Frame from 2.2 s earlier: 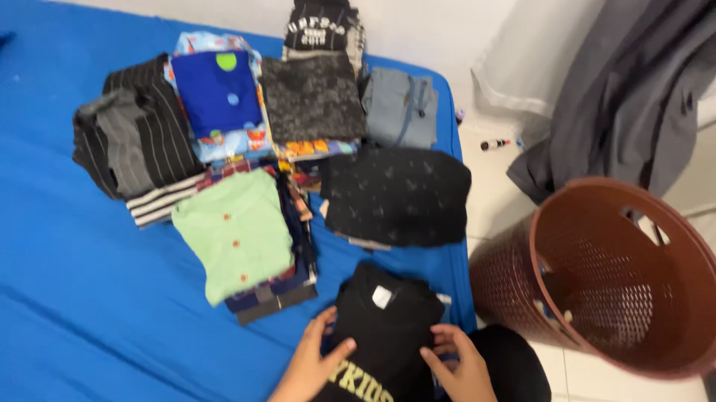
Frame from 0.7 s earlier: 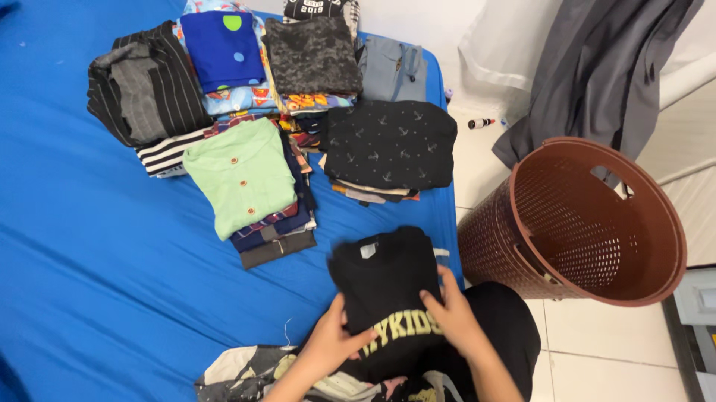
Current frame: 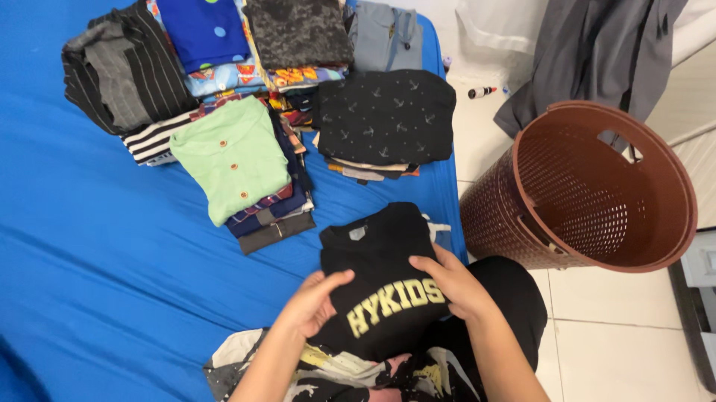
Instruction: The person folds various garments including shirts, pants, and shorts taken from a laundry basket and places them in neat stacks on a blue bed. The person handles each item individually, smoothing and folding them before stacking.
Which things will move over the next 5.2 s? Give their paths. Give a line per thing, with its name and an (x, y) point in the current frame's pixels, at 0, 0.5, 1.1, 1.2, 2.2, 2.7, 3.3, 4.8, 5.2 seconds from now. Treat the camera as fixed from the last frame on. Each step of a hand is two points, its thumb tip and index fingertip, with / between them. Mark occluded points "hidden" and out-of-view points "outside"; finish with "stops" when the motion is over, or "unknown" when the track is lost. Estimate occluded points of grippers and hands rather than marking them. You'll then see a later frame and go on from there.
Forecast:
black HYKIDS shirt: (383, 281) (428, 251) (379, 237) (363, 200) outside outside outside (330, 1) (330, 1)
blue shirt with white trim: hidden hidden (379, 303) (379, 303) hidden hidden hidden (443, 262) (489, 204)
left hand: (351, 273)/(352, 270) (401, 243)/(400, 221) (363, 255)/(360, 213) (353, 230)/(350, 190) outside (296, 23)/(291, 3) (292, 1)/outside (437, 240)/(447, 221) (427, 133)/(431, 89)
right hand: (413, 260)/(405, 246) (464, 262)/(480, 247) (440, 240)/(430, 230) (437, 220)/(427, 210) outside (327, 16)/(324, 6) (342, 4)/(341, 3) (430, 274)/(448, 240) (541, 230)/(540, 213)

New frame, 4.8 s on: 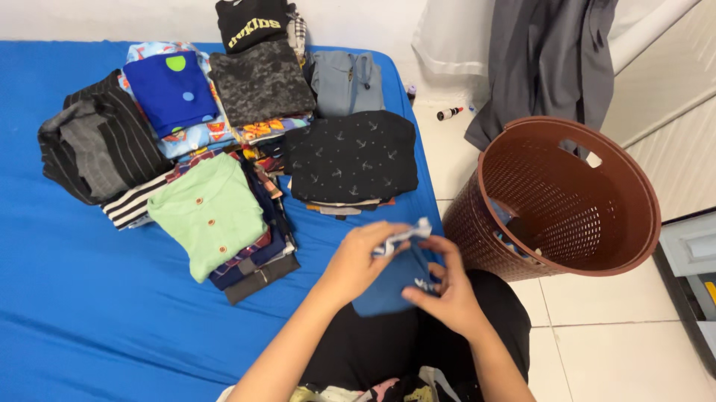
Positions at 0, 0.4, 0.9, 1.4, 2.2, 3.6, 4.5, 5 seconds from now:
blue shirt with white trim: (397, 274) (410, 203) (413, 299) (407, 306) (409, 307) (411, 301) (360, 287) (321, 217)
left hand: (405, 251)/(413, 230) (371, 148)/(365, 106) (331, 355)/(339, 332) (347, 297)/(340, 272) (358, 228)/(360, 228) (329, 269)/(332, 264) (314, 286)/(333, 262) (289, 222)/(292, 195)
right hand: (408, 286)/(422, 249) (507, 227)/(502, 211) (501, 354)/(484, 342) (408, 303)/(408, 280) (445, 268)/(444, 254) (491, 277)/(494, 274) (362, 309)/(371, 267) (361, 190)/(345, 191)

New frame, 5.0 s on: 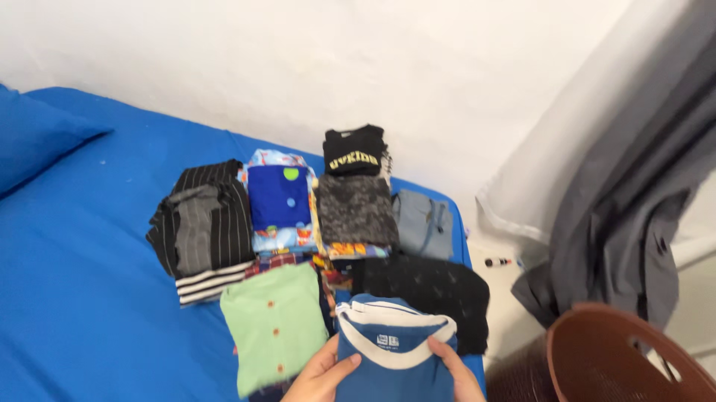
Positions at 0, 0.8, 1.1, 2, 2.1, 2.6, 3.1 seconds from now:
blue shirt with white trim: (394, 357) (366, 146) (364, 152) (357, 148) stops
brown plastic laundry basket: (610, 363) (610, 363) (610, 363) (610, 363) (610, 363) outside outside
left hand: (362, 354)/(368, 322) (348, 130)/(346, 133) (356, 160)/(345, 150) (432, 183)/(429, 182) (471, 217)/(472, 218) (584, 396)/(578, 333) outside/(538, 385)
right hand: (434, 335)/(413, 327) (385, 141)/(389, 135) (379, 165)/(376, 159) (470, 196)/(463, 187) (520, 240)/(510, 229) outside outside

